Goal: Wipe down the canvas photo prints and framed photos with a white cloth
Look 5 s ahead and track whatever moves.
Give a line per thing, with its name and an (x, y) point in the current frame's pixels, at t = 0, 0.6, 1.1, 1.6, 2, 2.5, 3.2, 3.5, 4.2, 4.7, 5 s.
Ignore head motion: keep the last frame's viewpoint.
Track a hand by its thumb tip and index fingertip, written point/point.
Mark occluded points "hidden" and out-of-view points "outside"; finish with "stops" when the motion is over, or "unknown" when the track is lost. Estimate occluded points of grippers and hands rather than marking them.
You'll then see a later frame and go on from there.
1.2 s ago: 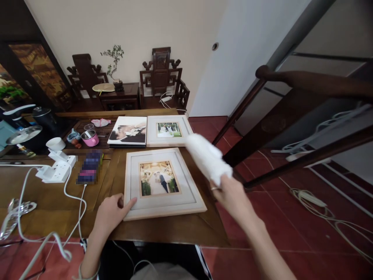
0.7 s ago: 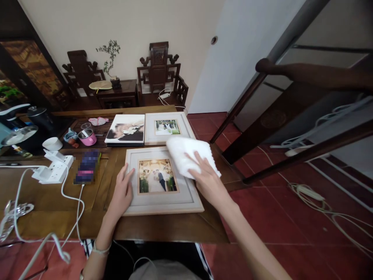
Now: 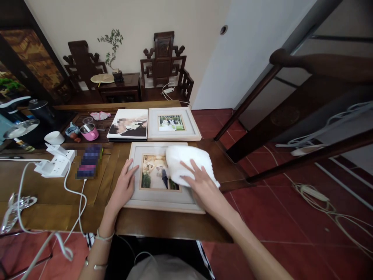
white cloth: (190, 166) (197, 193) (186, 156) (193, 188) (185, 166) (186, 176) (184, 170) (183, 154) (181, 156) stops
right hand: (200, 186)/(179, 179) (214, 221)/(183, 210) (189, 173)/(172, 163) (206, 215)/(176, 201) (188, 185)/(169, 174) (190, 197)/(167, 184) (187, 190)/(170, 185) (179, 169)/(168, 165) (183, 170)/(168, 166) (184, 173)/(169, 170) (184, 174)/(169, 170)

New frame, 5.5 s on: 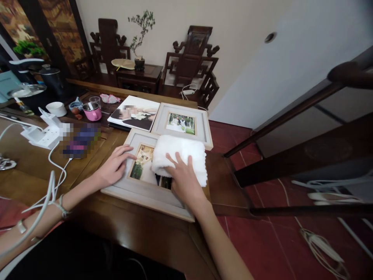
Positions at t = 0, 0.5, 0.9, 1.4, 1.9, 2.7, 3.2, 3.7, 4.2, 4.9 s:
white cloth: (180, 159) (179, 156) (180, 157) (179, 155) (179, 156) (179, 157) (179, 154) (182, 158) (176, 154) (164, 188)
left hand: (124, 164)/(137, 160) (124, 163)/(137, 160) (125, 165)/(136, 159) (122, 168)/(133, 160) (121, 170)/(132, 162) (119, 172)/(135, 162) (121, 171)/(132, 161) (121, 168)/(134, 158) (117, 168)/(135, 157) (122, 160)/(135, 154)
right hand: (180, 181)/(163, 170) (177, 175)/(164, 172) (178, 176)/(164, 172) (179, 176)/(163, 169) (179, 177)/(164, 171) (178, 179)/(163, 172) (179, 177)/(162, 168) (178, 177)/(160, 165) (181, 173)/(165, 171) (170, 219)/(145, 205)

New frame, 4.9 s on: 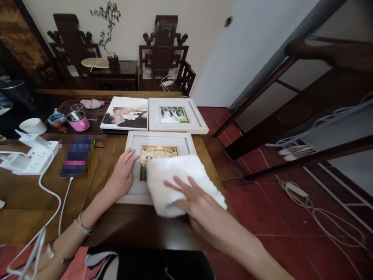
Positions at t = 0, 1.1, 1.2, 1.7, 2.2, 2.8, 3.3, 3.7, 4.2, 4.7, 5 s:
white cloth: (182, 184) (174, 176) (173, 177) (155, 142) (197, 164) (166, 188) (186, 190) (186, 192) (194, 157) (180, 144) (172, 137)
right hand: (199, 213)/(169, 207) (177, 192)/(163, 193) (179, 195)/(162, 196) (162, 160)/(145, 157) (203, 184)/(180, 182) (165, 213)/(153, 216) (183, 215)/(171, 222) (188, 218)/(179, 227) (196, 178)/(184, 177) unknown

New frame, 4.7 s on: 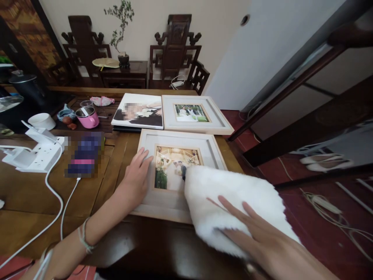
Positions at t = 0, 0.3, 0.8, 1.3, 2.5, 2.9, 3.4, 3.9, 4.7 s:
white cloth: (207, 143) (197, 133) (211, 142) (236, 199) (231, 175) (223, 167) (221, 166) (236, 200) (216, 171)

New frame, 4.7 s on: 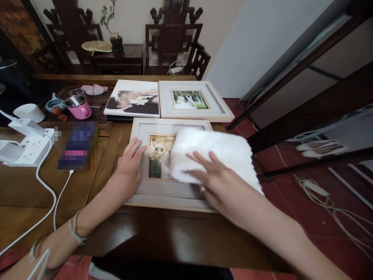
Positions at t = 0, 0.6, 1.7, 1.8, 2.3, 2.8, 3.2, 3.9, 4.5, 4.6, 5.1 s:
white cloth: (213, 159) (193, 189) (227, 133) (234, 147) (222, 151) (245, 205) (184, 188) (219, 179) (213, 191) (226, 191) (189, 197)
right hand: (209, 184)/(183, 174) (188, 218)/(170, 217) (234, 153)/(199, 147) (239, 168)/(203, 161) (224, 175)/(194, 160) (245, 239)/(202, 220) (175, 215)/(168, 220) (214, 208)/(190, 204) (223, 218)/(200, 227) (235, 219)/(210, 226) (191, 227)/(182, 242)

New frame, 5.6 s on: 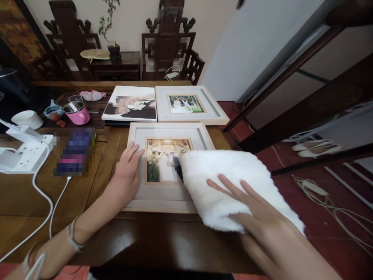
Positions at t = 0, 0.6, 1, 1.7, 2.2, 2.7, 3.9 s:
white cloth: (234, 190) (213, 149) (210, 141) (204, 143) (199, 126) hidden (192, 148)
left hand: (134, 167)/(147, 153) (133, 163)/(145, 150) (132, 158)/(144, 146) (136, 156)/(144, 147) (134, 158)/(145, 146) (134, 158)/(144, 148) (132, 155)/(144, 144)
right hand: (251, 227)/(221, 223) (217, 171)/(194, 168) (216, 164)/(194, 158) (215, 165)/(185, 154) (200, 144)/(181, 139) unknown

